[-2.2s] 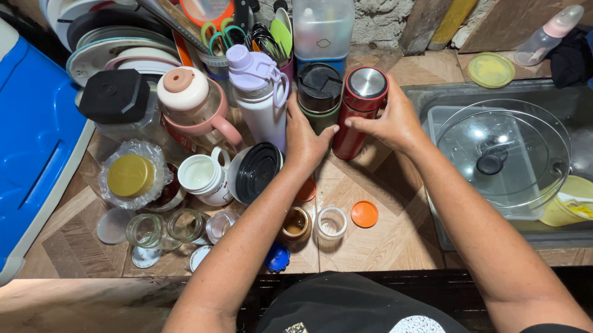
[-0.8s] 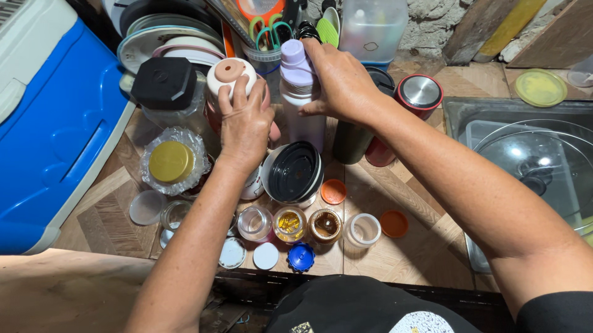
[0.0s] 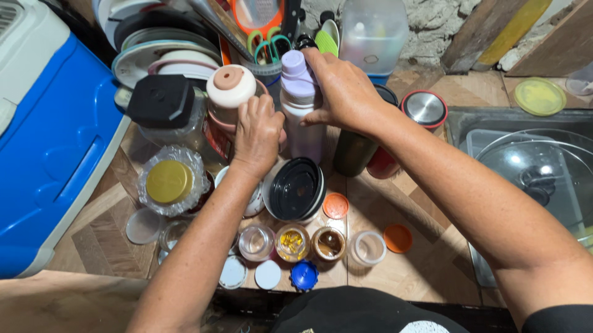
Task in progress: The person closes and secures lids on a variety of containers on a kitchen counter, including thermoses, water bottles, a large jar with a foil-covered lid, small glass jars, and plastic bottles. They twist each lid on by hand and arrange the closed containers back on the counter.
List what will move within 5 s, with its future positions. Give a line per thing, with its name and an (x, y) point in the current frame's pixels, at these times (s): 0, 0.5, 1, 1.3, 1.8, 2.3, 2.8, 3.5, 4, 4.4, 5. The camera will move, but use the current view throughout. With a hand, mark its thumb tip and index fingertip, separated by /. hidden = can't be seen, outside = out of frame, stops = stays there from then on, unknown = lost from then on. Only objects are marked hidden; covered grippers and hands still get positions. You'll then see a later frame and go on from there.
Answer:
large clear jar with black octagonal lid: (170, 116) (170, 116) (170, 116) (170, 116) (170, 116) (170, 116) (170, 116) (176, 112) (184, 108) (186, 109) (182, 113)
left hand: (282, 132)/(279, 126) (282, 129)/(279, 123) (281, 126)/(277, 120) (282, 125)/(278, 118) (281, 126)/(275, 118) (280, 124)/(273, 119) (278, 120)/(272, 112) (193, 128)/(115, 68) (191, 117)/(126, 75) (196, 125)/(125, 72) (219, 146)/(168, 83)
right hand: (304, 126)/(303, 52) (304, 122)/(302, 48) (305, 115)/(302, 42) (303, 115)/(300, 44) (301, 115)/(301, 42) (297, 114)/(297, 41) (290, 116)/(291, 27) (233, 143)/(222, 119) (225, 145)/(220, 123) (242, 149)/(243, 130) (261, 161)/(261, 143)

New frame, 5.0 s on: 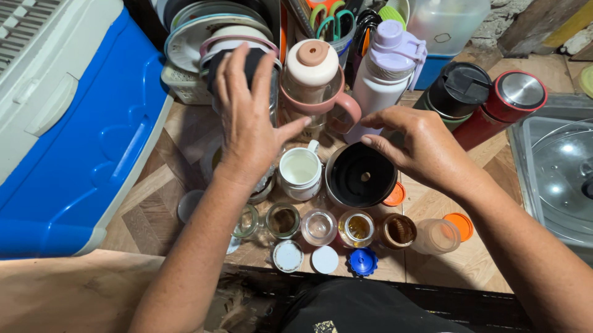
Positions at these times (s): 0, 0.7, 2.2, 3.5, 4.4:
wide tumbler with round black lid: (361, 175) (361, 175) (359, 176) (385, 180) (453, 186)
left hand: (306, 127)/(269, 55) (369, 187)/(359, 128) (306, 202)/(316, 145) (345, 199)/(341, 172) (405, 210)/(397, 182)
right hand: (366, 142)/(365, 123) (417, 151)/(407, 138) (372, 172)/(385, 148) (405, 167)/(410, 151) (481, 174)/(490, 160)

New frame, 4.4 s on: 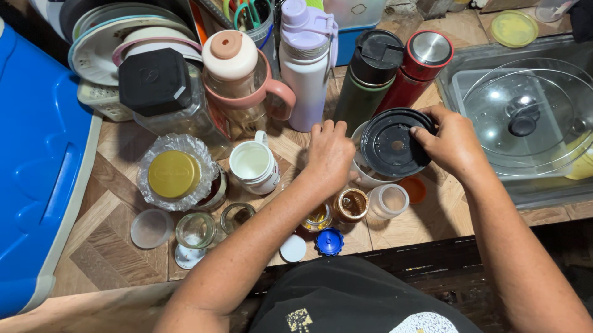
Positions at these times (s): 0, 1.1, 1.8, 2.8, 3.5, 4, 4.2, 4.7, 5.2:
lavender water bottle: (305, 65) (305, 65) (305, 65) (301, 59) (297, 53) stops
clear bottle with pink handle and cream lid: (236, 81) (236, 81) (236, 81) (251, 79) (242, 74) stops
wide tumbler with round black lid: (391, 146) (371, 139) stops
small white cup with handle: (254, 166) (275, 163) (315, 153) (291, 147) stops
left hand: (355, 179)/(342, 153) (286, 179)/(274, 124) (320, 181)/(321, 120) (249, 105)/(255, 38) (247, 95)/(256, 21) (169, 173)/(130, 131) (180, 199)/(148, 151) (134, 155)/(128, 146) (150, 162)/(137, 139)
right hand: (414, 130)/(420, 114) (358, 145)/(353, 117) (345, 159)/(333, 128) (300, 76)/outside (291, 81)/outside (222, 155)/(207, 116) (216, 172)/(201, 134) (179, 195)/(142, 148) (177, 186)/(145, 147)

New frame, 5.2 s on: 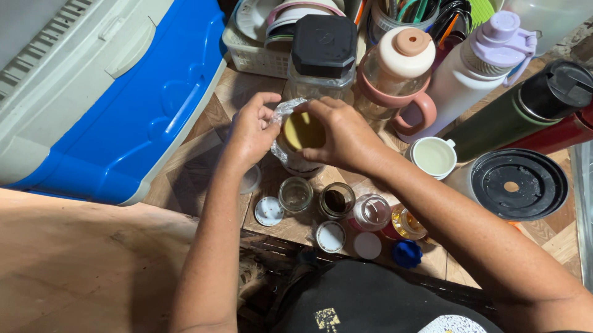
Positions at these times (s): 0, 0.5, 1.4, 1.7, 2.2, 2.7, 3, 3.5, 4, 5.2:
gold jar lid: (304, 131) (323, 118) (298, 135) (299, 137) (296, 138) (296, 137) (295, 134) (300, 134) (301, 134) (364, 144)
glass jar with crinkled plastic cover: (300, 146) (301, 142) (297, 150) (298, 151) (296, 153) (297, 152) (296, 152) (299, 148) (301, 146) (363, 151)
left hand: (281, 122)/(279, 98) (287, 118)/(293, 114) (286, 155)/(277, 116) (284, 165)/(268, 106) (299, 182)/(278, 115) (305, 170)/(284, 122) (298, 170)/(284, 126) (300, 169)/(288, 130) (303, 170)/(296, 128) (350, 175)/(360, 135)
right hand: (307, 155)/(299, 109) (332, 134)/(334, 94) (307, 155)/(282, 111) (311, 160)/(275, 120) (301, 163)/(284, 117) (310, 164)/(287, 118) (286, 160)/(310, 111) (313, 159)/(284, 121) (307, 164)/(308, 101) (375, 175)/(380, 112)

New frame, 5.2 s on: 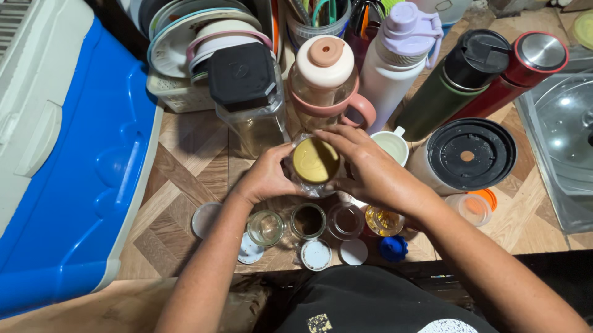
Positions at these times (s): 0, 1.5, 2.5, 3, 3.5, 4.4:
left hand: (314, 191)/(311, 147) (332, 185)/(313, 137) (335, 190)/(329, 133) (325, 192)/(331, 141) (330, 184)/(319, 145) (322, 192)/(336, 141)
right hand: (333, 189)/(316, 130) (334, 204)/(356, 146) (327, 193)/(340, 157) (322, 196)/(339, 172) (318, 198)/(331, 157) (315, 197)/(333, 149)

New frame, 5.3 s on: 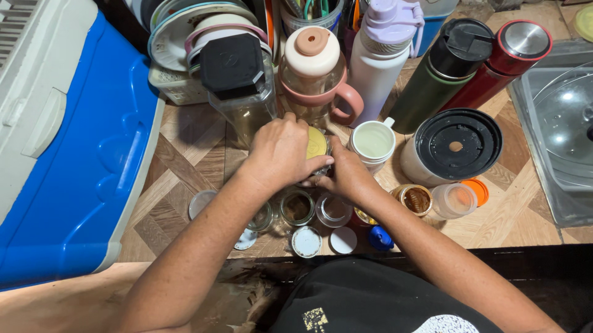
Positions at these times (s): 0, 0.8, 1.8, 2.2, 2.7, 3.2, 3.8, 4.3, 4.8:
gold jar lid: (310, 143) (311, 151) (309, 149) (298, 148) (258, 147) (250, 144) (236, 147) stops
glass jar with crinkled plastic cover: (314, 157) (314, 164) (311, 163) (301, 162) (261, 161) (253, 158) (238, 167) stops
left hand: (326, 166)/(297, 137) (315, 176)/(313, 129) (314, 174)/(312, 125) (304, 175)/(298, 119) (269, 169)/(255, 127) (260, 167)/(244, 123) (246, 184)/(212, 123) (206, 218)/(159, 168) (218, 219)/(204, 186)
right hand: (309, 184)/(327, 143) (308, 188)/(329, 147) (307, 184)/(317, 131) (302, 181)/(308, 133) (265, 181)/(269, 129) (255, 181)/(266, 131) (288, 172)/(287, 128) (212, 209)/(201, 158) (173, 222)/(156, 176)

